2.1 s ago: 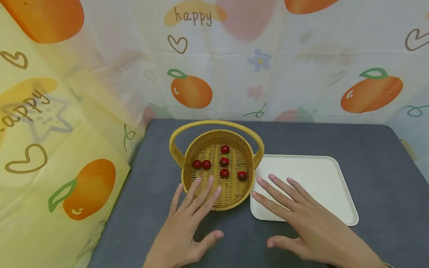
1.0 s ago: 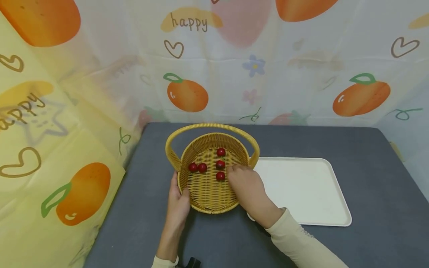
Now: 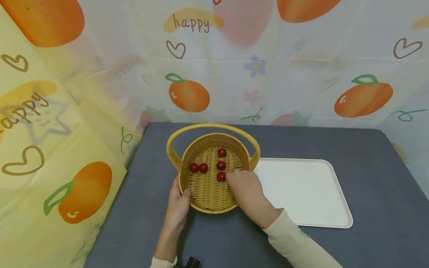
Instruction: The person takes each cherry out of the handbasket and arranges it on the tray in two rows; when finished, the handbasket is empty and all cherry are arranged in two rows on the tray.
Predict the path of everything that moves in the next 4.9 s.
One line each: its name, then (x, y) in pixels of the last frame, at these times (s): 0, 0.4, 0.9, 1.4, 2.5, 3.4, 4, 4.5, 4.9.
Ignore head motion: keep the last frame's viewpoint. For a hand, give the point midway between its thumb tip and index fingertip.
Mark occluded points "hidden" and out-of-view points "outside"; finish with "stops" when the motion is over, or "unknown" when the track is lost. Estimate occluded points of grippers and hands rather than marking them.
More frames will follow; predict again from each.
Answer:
dark red cherry: hidden (249, 186) (281, 180) (269, 175) (260, 173) stops
dark red cherry: (221, 176) (221, 176) (221, 176) (221, 176) (221, 176) (221, 176) (221, 176) (219, 176) (211, 186)
right hand: (232, 181) (245, 190) (274, 183) (261, 178) (258, 174) (250, 177) (222, 172) (216, 179) (211, 184)

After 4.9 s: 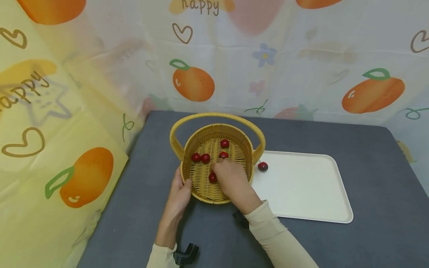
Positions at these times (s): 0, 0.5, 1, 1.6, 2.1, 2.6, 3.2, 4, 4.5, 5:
dark red cherry: (213, 177) (210, 183) (224, 184) (246, 184) (288, 172) (287, 170) (284, 167) stops
right hand: (213, 175) (207, 185) (205, 185) (240, 187) (283, 175) (281, 170) (279, 167) (279, 166) (276, 159) (247, 158)

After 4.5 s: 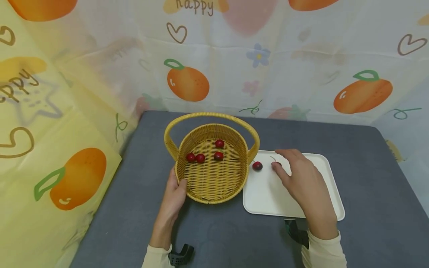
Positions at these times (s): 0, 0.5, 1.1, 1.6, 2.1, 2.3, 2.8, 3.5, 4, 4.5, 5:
dark red cherry: (219, 156) (219, 156) (219, 156) hidden hidden hidden (209, 153) (235, 171) (291, 172) (304, 171) (299, 171)
right hand: (270, 159) (241, 158) (213, 149) (213, 153) (211, 154) (210, 153) (208, 155) (229, 175) (283, 173) (297, 171) (292, 172)

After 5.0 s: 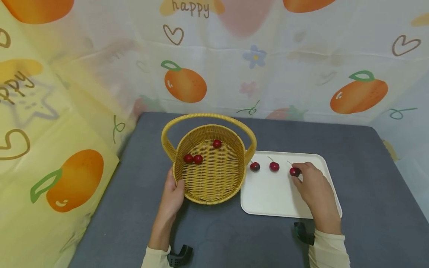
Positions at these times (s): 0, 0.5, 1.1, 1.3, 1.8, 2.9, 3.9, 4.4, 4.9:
dark red cherry: (217, 144) (217, 144) (217, 144) (217, 144) (217, 144) hidden hidden hidden (208, 144)
right hand: (288, 172) (287, 170) (287, 168) (288, 169) (286, 166) (206, 150) (203, 139) (210, 146) (205, 148)

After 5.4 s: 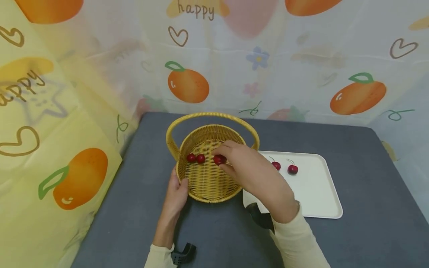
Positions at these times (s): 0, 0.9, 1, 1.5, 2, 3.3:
dark red cherry: (219, 159) (279, 184) (273, 186) (263, 189) (261, 187) (259, 188)
right hand: (213, 163) (270, 185) (266, 188) (257, 189) (254, 189) (254, 187)

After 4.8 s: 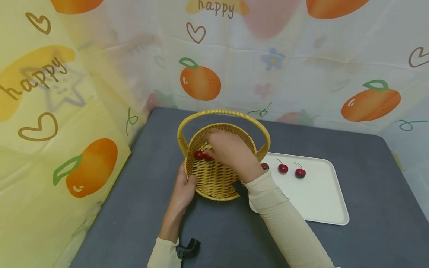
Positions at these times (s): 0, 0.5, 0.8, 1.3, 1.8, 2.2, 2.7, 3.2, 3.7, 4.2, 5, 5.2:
dark red cherry: (198, 155) (198, 155) (199, 155) (201, 154) (202, 154) (222, 165) (274, 170) (299, 178) (291, 187) (287, 190) stops
right hand: (202, 149) (193, 153) (192, 155) (193, 154) (201, 154) (217, 167) (266, 172) (291, 180) (284, 188) (281, 191) stops

